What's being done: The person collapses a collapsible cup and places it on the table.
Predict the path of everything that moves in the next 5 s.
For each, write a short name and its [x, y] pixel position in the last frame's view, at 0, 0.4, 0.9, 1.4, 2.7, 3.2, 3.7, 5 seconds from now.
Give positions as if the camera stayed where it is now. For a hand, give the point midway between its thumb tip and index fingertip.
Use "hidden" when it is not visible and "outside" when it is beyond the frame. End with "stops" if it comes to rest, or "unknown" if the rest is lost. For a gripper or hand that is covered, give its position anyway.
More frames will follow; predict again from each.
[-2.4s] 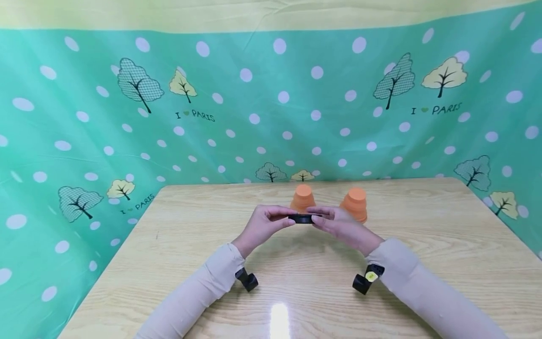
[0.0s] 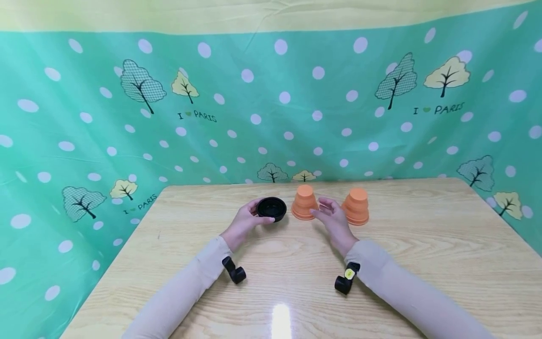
left hand: [266, 210] [265, 207] [264, 207] [262, 208] [262, 206] [261, 200] [278, 196] [294, 209]
right hand: [313, 206] [309, 199] [305, 201] [303, 205] [301, 210] [304, 206] [307, 207] [303, 215]

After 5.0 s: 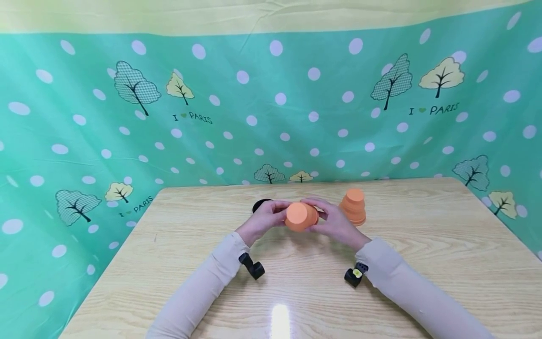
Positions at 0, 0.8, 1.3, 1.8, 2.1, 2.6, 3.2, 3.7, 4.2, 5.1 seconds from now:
orange collapsible cup: [301, 217] [297, 216] [299, 220] [299, 221] [301, 222] [306, 219] [303, 216] [301, 222] [297, 236] [301, 234]
right hand: [300, 216] [307, 205] [304, 207] [301, 210] [301, 210] [305, 206] [305, 206] [304, 212] [295, 219] [300, 219]

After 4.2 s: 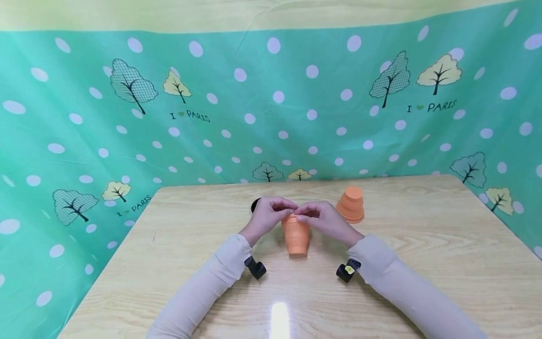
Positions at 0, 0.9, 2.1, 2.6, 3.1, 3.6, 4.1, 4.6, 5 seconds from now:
orange collapsible cup: [296, 234] [300, 232] [298, 222] [302, 210] [305, 204] [299, 208] [300, 218] [299, 218] [303, 210]
left hand: [292, 210] [295, 217] [295, 208] [294, 200] [292, 198] [290, 198] [295, 203] [295, 202] [292, 199]
right hand: [294, 217] [298, 217] [299, 210] [304, 200] [309, 194] [305, 202] [299, 205] [299, 206] [306, 199]

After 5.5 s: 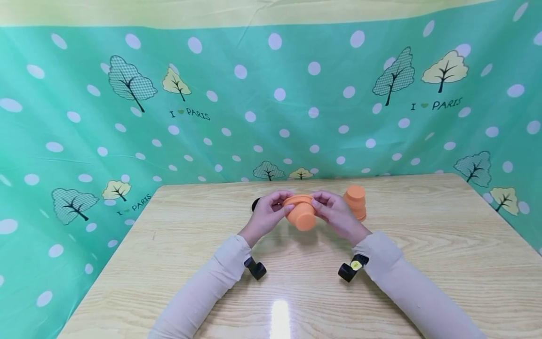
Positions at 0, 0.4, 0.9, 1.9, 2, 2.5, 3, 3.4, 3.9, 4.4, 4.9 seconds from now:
right hand: [307, 202] [301, 207] [304, 205] [305, 203] [303, 203] [301, 212] [307, 202] stops

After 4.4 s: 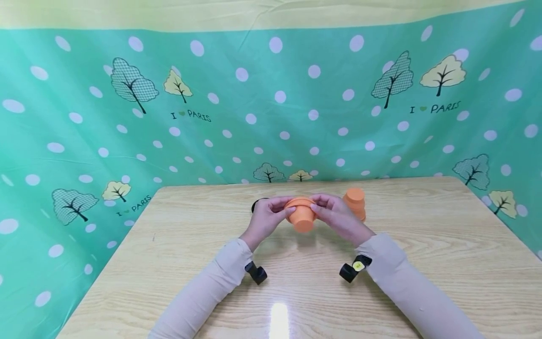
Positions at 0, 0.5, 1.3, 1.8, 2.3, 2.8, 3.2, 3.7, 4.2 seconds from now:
orange collapsible cup: [302, 215] [301, 215] [302, 214] [300, 215] [301, 210] [303, 203] [302, 204] [299, 206] [300, 215]
left hand: [293, 205] [294, 205] [298, 208] [297, 210] [293, 201] [292, 194] [293, 196] [290, 195] [294, 199]
right hand: [306, 205] [305, 205] [302, 208] [300, 211] [302, 204] [306, 197] [305, 197] [302, 203] [296, 214]

